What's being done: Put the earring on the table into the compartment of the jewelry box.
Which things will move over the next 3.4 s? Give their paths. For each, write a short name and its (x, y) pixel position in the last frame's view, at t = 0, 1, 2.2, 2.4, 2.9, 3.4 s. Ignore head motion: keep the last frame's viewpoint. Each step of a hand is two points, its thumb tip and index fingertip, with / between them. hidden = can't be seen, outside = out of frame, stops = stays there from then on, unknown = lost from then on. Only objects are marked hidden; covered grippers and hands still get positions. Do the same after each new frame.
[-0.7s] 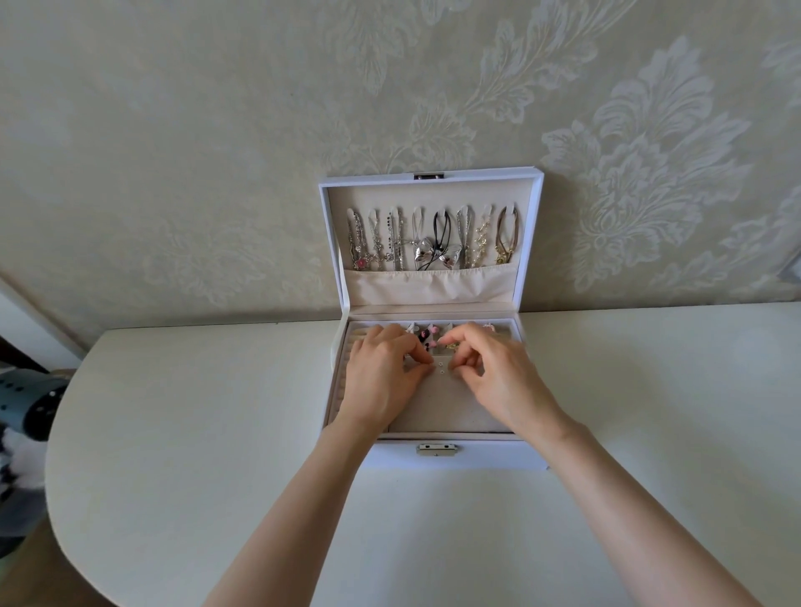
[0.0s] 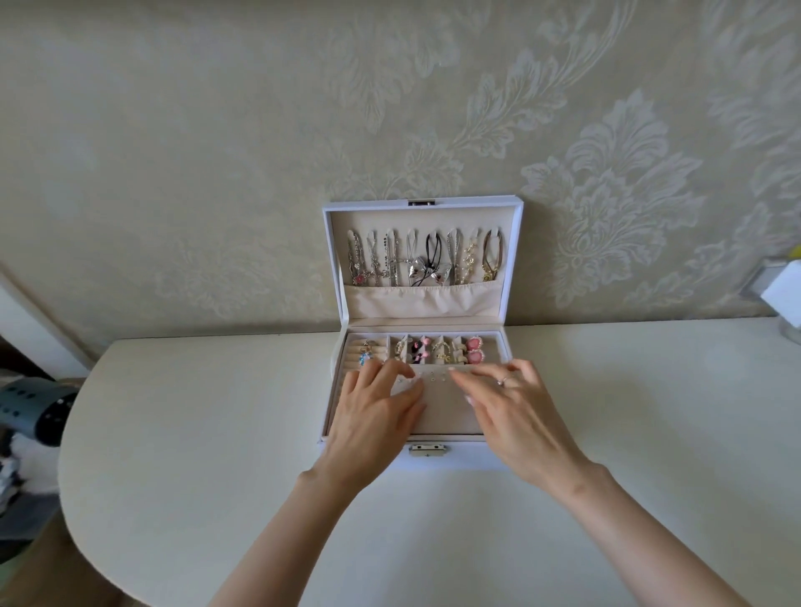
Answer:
white jewelry box: (423, 363) (425, 399) (476, 395) (533, 388) (594, 356) (598, 358)
left hand: (420, 398)/(422, 390) (288, 324)/(314, 318) (387, 411)/(393, 394) (456, 406)/(461, 395) (535, 370)/(531, 363) (522, 348)/(491, 318)
right hand: (474, 391)/(455, 372) (550, 329)/(534, 354) (591, 404)/(584, 404) (650, 393)/(639, 392) (703, 354)/(687, 359) (698, 352)/(723, 337)

